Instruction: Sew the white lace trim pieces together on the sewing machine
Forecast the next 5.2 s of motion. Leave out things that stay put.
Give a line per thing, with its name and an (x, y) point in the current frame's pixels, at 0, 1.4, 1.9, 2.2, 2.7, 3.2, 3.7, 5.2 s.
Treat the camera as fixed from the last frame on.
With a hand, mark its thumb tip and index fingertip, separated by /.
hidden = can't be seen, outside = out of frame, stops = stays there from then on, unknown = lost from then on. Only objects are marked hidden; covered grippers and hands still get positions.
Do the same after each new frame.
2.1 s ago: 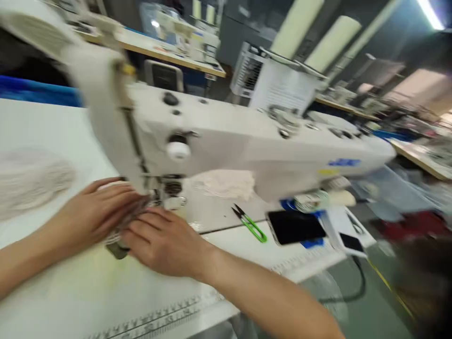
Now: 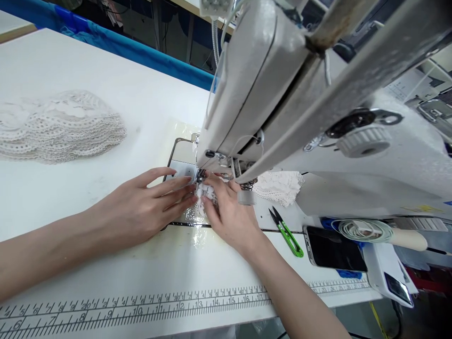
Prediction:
white lace piece: (206, 195) (209, 185) (209, 184) (210, 183) (211, 182) (210, 181) (212, 178) (185, 239)
left hand: (174, 205)/(198, 201) (179, 207)/(197, 205) (181, 202)/(194, 198) (182, 199)/(196, 195) (182, 196)/(193, 192) (183, 193)/(190, 190) (185, 189)/(196, 181) (188, 212)/(185, 215)
right hand: (206, 194)/(201, 181) (203, 207)/(199, 198) (203, 206)/(199, 197) (204, 204)/(198, 195) (219, 201)/(198, 196) (220, 200)/(198, 194) (223, 201)/(198, 188) (198, 254)/(199, 213)

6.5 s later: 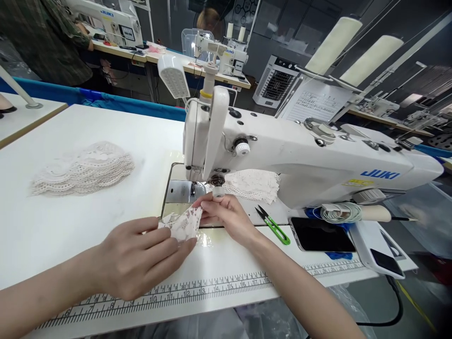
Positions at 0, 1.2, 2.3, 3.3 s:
white lace piece: (182, 225) (184, 226) (30, 265) (70, 166)
left hand: (170, 252)/(192, 243) (174, 251)/(195, 244) (67, 208)/(72, 218) (76, 148)/(89, 145)
right hand: (198, 203)/(193, 207) (194, 213)/(192, 208) (118, 230)/(115, 209) (142, 171)/(125, 155)

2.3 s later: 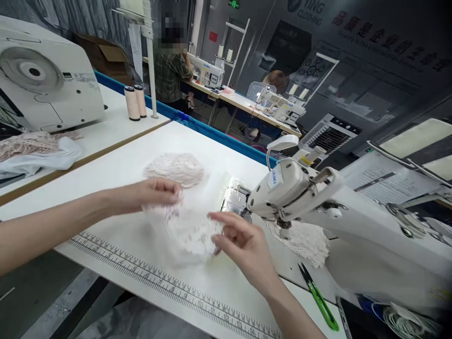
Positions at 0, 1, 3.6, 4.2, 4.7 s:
white lace piece: (189, 234) (181, 169) (177, 164) stops
left hand: (187, 199)/(177, 205) (180, 153)/(183, 152) (193, 210)/(190, 224) (215, 232)/(216, 248) (211, 225)/(213, 241)
right hand: (212, 231)/(208, 212) (214, 185)/(205, 169) (301, 307)/(291, 287) (280, 237)/(275, 232) (277, 234)/(274, 236)

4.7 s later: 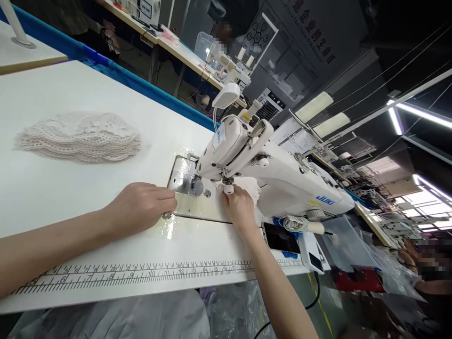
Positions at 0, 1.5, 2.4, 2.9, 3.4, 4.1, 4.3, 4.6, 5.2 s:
white lace piece: (244, 188) (179, 242) (211, 217) (239, 193) (240, 192) (193, 232) (189, 229) (188, 225) (191, 221)
left hand: (158, 198)/(164, 212) (183, 204)/(177, 200) unknown
right hand: (226, 192)/(224, 194) (187, 208)/(194, 207) (220, 192)/(219, 200) (244, 172)/(242, 172) (252, 178)/(248, 178) (189, 204)/(189, 202) (191, 202)/(192, 198) (197, 205)/(195, 208) (196, 210)/(192, 205)

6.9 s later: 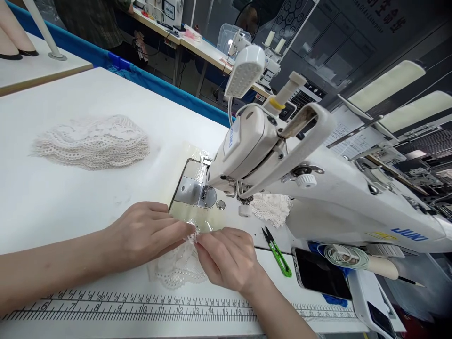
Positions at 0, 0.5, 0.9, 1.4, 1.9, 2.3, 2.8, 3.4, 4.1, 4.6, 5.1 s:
white lace piece: (179, 261) (182, 259) (180, 261) (187, 272) (195, 248) (196, 238) (200, 228) (202, 227) (203, 212) (206, 212) (211, 206)
left hand: (182, 228)/(190, 230) (179, 229)/(189, 230) (184, 229)/(191, 229) (184, 231)/(176, 239) (191, 227)/(197, 223) (198, 223)/(205, 213) (201, 223)/(206, 204) (198, 222)/(206, 204) (192, 228)/(195, 216) (189, 210)/(182, 220) (204, 207)/(184, 219)
right hand: (207, 238)/(195, 244) (206, 236)/(196, 243) (201, 243)/(198, 253) (207, 230)/(202, 238) (205, 207)/(203, 214) (216, 212)/(206, 205) (208, 210)/(209, 199) (208, 209)/(208, 197) (210, 220)/(210, 220) (217, 218)/(214, 225) (217, 210)/(207, 204)

